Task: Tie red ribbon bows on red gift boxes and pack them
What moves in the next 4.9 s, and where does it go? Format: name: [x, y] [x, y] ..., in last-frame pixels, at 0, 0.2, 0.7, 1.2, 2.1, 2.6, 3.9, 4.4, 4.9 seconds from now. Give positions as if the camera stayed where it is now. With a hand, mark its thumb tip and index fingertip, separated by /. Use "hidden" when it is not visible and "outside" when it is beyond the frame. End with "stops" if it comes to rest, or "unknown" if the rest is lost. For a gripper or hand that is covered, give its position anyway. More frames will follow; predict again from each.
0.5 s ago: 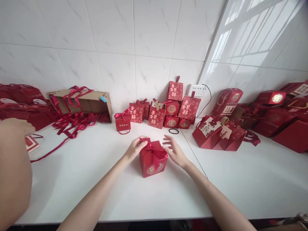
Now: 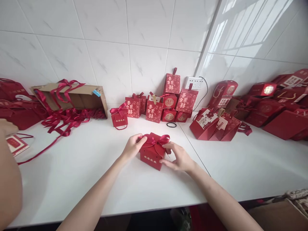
red gift box with gold lettering: [153, 153] [156, 151] [157, 151] [158, 150] [158, 157] [159, 156] [156, 202] stops
red satin ribbon: [155, 142] [157, 141] [157, 141] [159, 137] [160, 136] [160, 145] [157, 189] [157, 193] [158, 191]
left hand: [147, 137]/[140, 144] [149, 139]/[144, 146] [146, 144]/[144, 150] [129, 137]/[124, 141] [144, 87]/[149, 93] [142, 141]/[139, 140] [142, 185]/[130, 191] [140, 200]/[122, 202] [141, 194]/[131, 203]
right hand: [160, 162]/[161, 151] [168, 144]/[170, 142] [168, 139]/[173, 146] [185, 129]/[191, 137] [205, 85]/[185, 94] [169, 140]/[177, 147] [178, 192]/[184, 193] [179, 199]/[182, 199] [181, 195]/[187, 198]

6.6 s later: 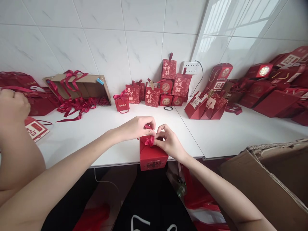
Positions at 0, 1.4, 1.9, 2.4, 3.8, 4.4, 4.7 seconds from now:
red satin ribbon: [150, 139] [151, 141] [150, 143] [152, 148] [151, 145] [156, 146] [156, 147]
left hand: [155, 132]/[153, 132] [149, 135]/[146, 140] [143, 138]/[141, 142] [140, 154]/[142, 156] [142, 148]/[137, 153] [149, 145]/[153, 146] [149, 146]/[152, 148]
right hand: [150, 140]/[159, 135] [154, 144]/[154, 142] [159, 144]/[156, 146] [166, 149]/[164, 151] [166, 150]/[171, 151] [142, 136]/[144, 137] [141, 133]/[144, 135]

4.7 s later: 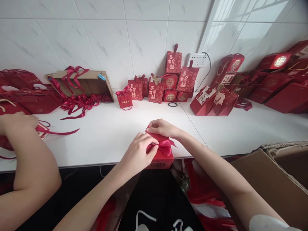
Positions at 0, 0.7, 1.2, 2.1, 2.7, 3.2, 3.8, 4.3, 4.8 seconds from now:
left hand: [155, 144]/[158, 146] [149, 145]/[145, 151] [148, 143]/[142, 152] [149, 143]/[143, 152] [148, 143]/[141, 153] [149, 145]/[141, 153] [147, 146]/[141, 153] [156, 143]/[159, 144] [158, 146]/[161, 149]
right hand: [146, 130]/[148, 133] [164, 152]/[170, 156] [166, 145]/[168, 149] [165, 147]/[169, 153] [167, 152]/[175, 156] [166, 147]/[172, 152] [171, 145]/[177, 150] [149, 131]/[152, 136] [146, 131]/[147, 136]

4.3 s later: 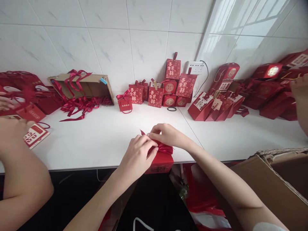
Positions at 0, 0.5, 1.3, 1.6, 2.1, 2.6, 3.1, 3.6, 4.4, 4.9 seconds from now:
left hand: [155, 146]/[158, 148] [157, 149]/[160, 152] [157, 146]/[158, 149] [156, 145]/[161, 138] [155, 145]/[160, 141] [155, 145]/[159, 138] [147, 145]/[142, 155] [145, 147]/[141, 156] [154, 148]/[156, 147] [156, 149]/[157, 150]
right hand: [148, 134]/[152, 140] [146, 134]/[146, 139] [171, 143]/[173, 149] [159, 127]/[162, 129] [163, 150]/[166, 150] [165, 142]/[171, 150] [165, 142]/[172, 150] [168, 141]/[174, 149] [146, 139]/[146, 140] [148, 132]/[152, 135]

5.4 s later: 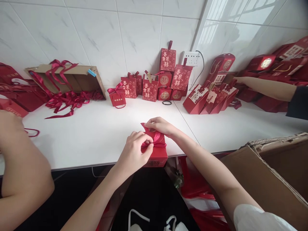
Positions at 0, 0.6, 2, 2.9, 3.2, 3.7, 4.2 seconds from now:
left hand: [150, 143]/[152, 146] [150, 143]/[152, 146] [143, 142]/[137, 151] stops
right hand: [143, 126]/[148, 130] [159, 124]/[162, 134] [162, 147]/[162, 144] [162, 144]/[159, 141] [163, 139]/[159, 140] [165, 145]/[161, 139] [168, 144]/[162, 140]

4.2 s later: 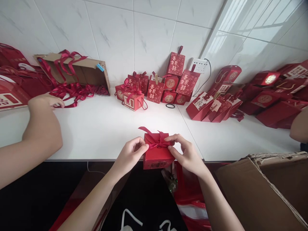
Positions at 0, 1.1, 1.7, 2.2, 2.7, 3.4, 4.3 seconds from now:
red gift box with gold lettering: [158, 152] [158, 152] [158, 151] [158, 151] [149, 143] [150, 147] [152, 149]
red satin ribbon: [158, 142] [158, 143] [158, 143] [159, 143] [152, 135] [150, 141] [153, 144]
left hand: [148, 144]/[141, 152] [150, 140]/[139, 152] [148, 143]/[140, 152] [147, 140]/[139, 150] [131, 135]/[124, 127] [145, 152]/[144, 133] [152, 140]/[151, 141]
right hand: [171, 146]/[165, 142] [170, 139]/[177, 153] [170, 143]/[176, 152] [172, 143]/[177, 152] [170, 152]/[167, 157] [145, 166]/[144, 175] [150, 177]/[137, 192]

